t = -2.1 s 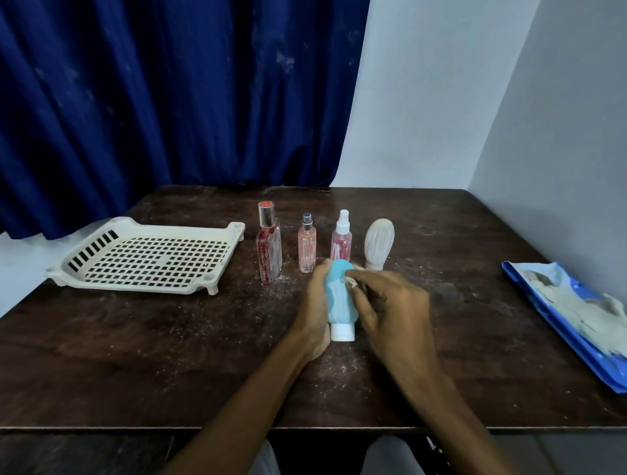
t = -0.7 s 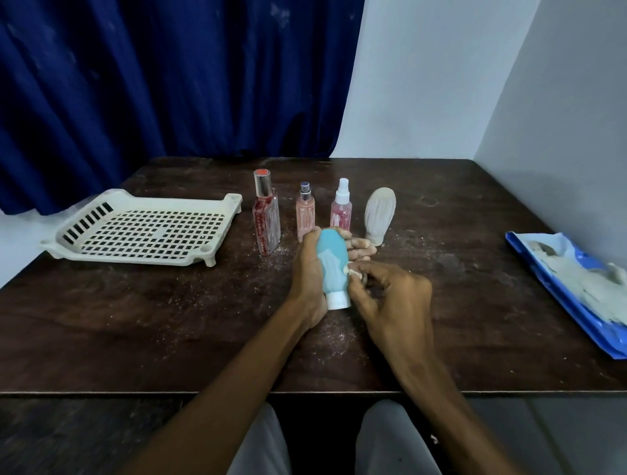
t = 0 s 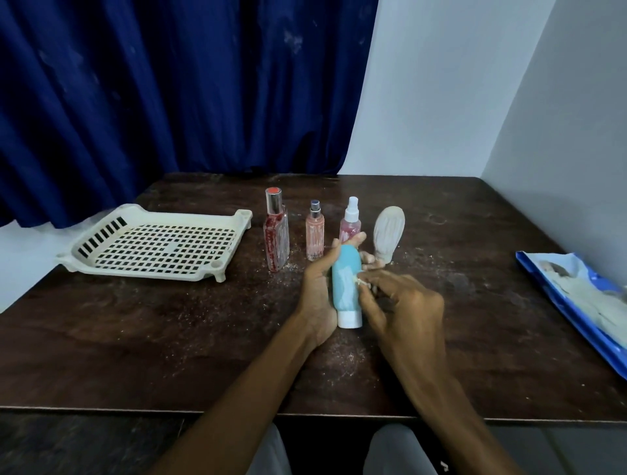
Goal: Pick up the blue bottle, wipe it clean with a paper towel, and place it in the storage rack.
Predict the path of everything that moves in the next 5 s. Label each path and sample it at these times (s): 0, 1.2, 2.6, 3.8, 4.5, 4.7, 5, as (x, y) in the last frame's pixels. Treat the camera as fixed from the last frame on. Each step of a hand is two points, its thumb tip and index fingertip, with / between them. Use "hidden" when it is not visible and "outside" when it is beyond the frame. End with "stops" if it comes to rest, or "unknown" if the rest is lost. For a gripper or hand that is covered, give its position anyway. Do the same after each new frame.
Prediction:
small crumpled paper towel: (361, 282) (355, 270) (350, 294) (364, 292) (371, 298) (354, 300) (339, 311)
right hand: (364, 289)/(361, 280) (366, 279)/(361, 267) (357, 313)/(351, 302) (370, 295)/(364, 282) (372, 301)/(366, 288) (358, 304)/(354, 292) (346, 312)/(340, 302)

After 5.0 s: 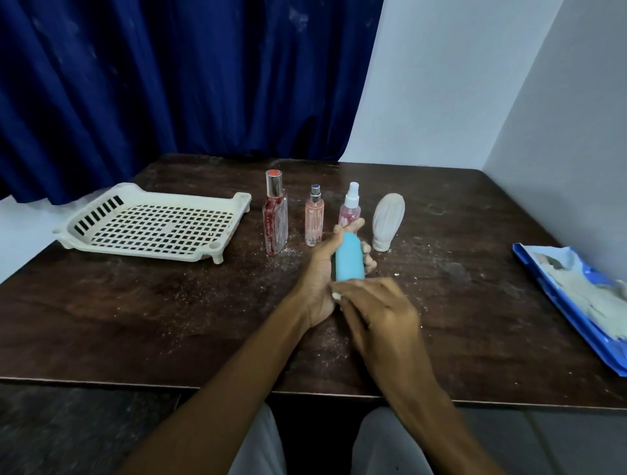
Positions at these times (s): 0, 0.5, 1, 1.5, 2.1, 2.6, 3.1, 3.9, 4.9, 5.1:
light blue squeeze bottle with white cap: (350, 265) (345, 270) (344, 275) (343, 275) (351, 276) (355, 271) (352, 255) (190, 194) (91, 194) (92, 196)
small crumpled paper towel: (337, 295) (371, 283) (369, 276) (362, 261) (363, 247) (374, 255) (381, 270) (324, 244) (316, 248) (316, 248)
left hand: (345, 228)/(365, 226) (333, 226)/(363, 233) (339, 233)/(351, 240) (340, 235)/(355, 238) (347, 224)/(379, 235) (343, 224)/(373, 232) (370, 250)/(363, 234) (203, 192)/(180, 183) (107, 199)/(74, 192) (113, 206)/(64, 190)
right hand: (343, 296)/(338, 286) (369, 281)/(367, 272) (366, 275)/(364, 265) (361, 262)/(360, 253) (363, 244)/(363, 237) (373, 252)/(373, 247) (387, 266)/(389, 261) (325, 240)/(327, 237) (315, 244)/(315, 238) (315, 244)/(316, 239)

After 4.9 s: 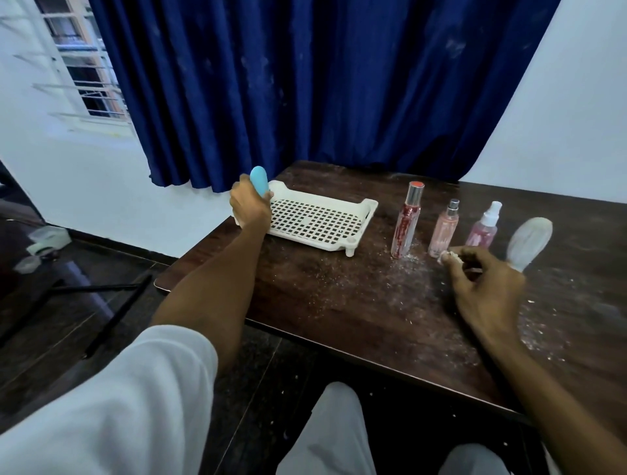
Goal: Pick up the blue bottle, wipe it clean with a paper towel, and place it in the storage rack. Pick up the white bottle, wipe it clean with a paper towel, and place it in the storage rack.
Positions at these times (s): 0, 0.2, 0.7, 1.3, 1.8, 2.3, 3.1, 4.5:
white squeeze bottle: (527, 245) (527, 245) (527, 245) (555, 245) (542, 255) (518, 288) (513, 278) (514, 283)
small crumpled paper towel: (449, 258) (448, 258) (546, 256) outside (619, 287) (612, 279) (538, 250) (544, 253)
left hand: (270, 192)/(250, 184) (273, 198)/(244, 182) (451, 182)/(456, 168) (568, 239)/(571, 229) (575, 227)/(576, 236) (529, 241)/(560, 264) (522, 230)/(544, 256) (523, 233)/(537, 265)
right hand: (449, 254)/(449, 249) (449, 254)/(449, 250) (544, 251)/(544, 248) outside (621, 280)/(623, 280) (623, 275)/outside (546, 252)/(545, 242) (553, 256)/(550, 244)

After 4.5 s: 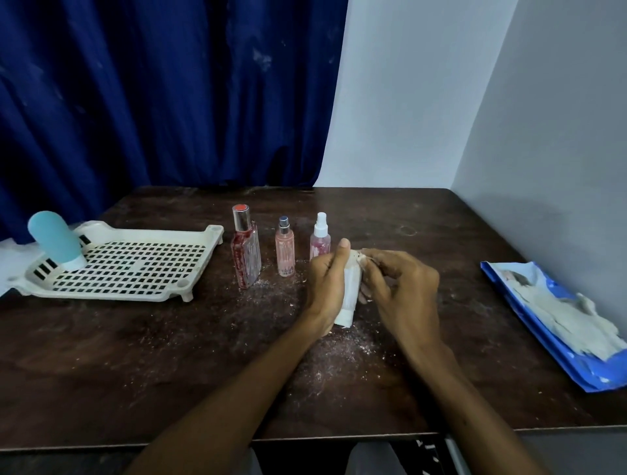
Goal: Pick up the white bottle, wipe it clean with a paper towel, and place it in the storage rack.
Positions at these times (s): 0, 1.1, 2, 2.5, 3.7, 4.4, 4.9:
small crumpled paper towel: (361, 258) (355, 270) (355, 263) (352, 272) (344, 285) (340, 307) (346, 289)
left hand: (345, 240)/(363, 267) (337, 249)/(365, 259) (353, 252)/(364, 263) (350, 250)/(362, 266) (344, 250)/(356, 266) (336, 247)/(361, 266) (337, 251)/(363, 267)
right hand: (368, 259)/(364, 248) (361, 277)/(359, 263) (360, 268)/(358, 256) (358, 283)/(355, 270) (352, 290)/(348, 280) (347, 314)/(343, 299) (355, 297)/(351, 286)

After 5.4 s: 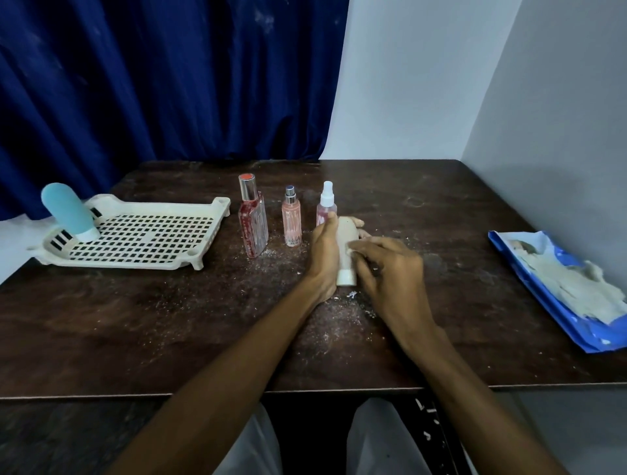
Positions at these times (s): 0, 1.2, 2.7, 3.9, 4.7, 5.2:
small crumpled paper towel: (351, 251) (357, 262) (367, 263) (361, 258) (360, 262) (356, 261)
left hand: (333, 213)/(362, 229) (326, 208)/(357, 226) (339, 207)/(367, 229) (341, 210)/(366, 230) stops
right hand: (358, 257)/(352, 245) (359, 268)/(358, 255) (362, 265)/(363, 254) (363, 260)/(362, 252) (361, 266)/(359, 255) (359, 266)/(358, 254)

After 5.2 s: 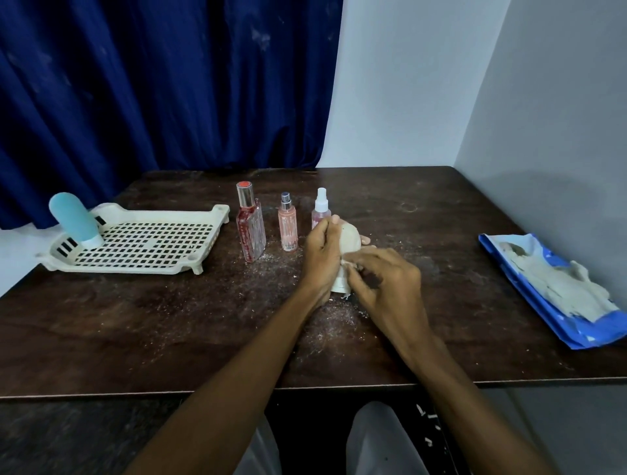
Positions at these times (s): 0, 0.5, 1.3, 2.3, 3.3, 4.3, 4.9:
small crumpled paper towel: (349, 263) (374, 242) (365, 240) (364, 255) (361, 264) (347, 275) (362, 256)
right hand: (351, 268)/(350, 257) (373, 245)/(373, 229) (366, 240)/(364, 230) (366, 255)/(361, 245) (364, 266)/(359, 255) (346, 277)/(343, 264) (364, 254)/(364, 246)

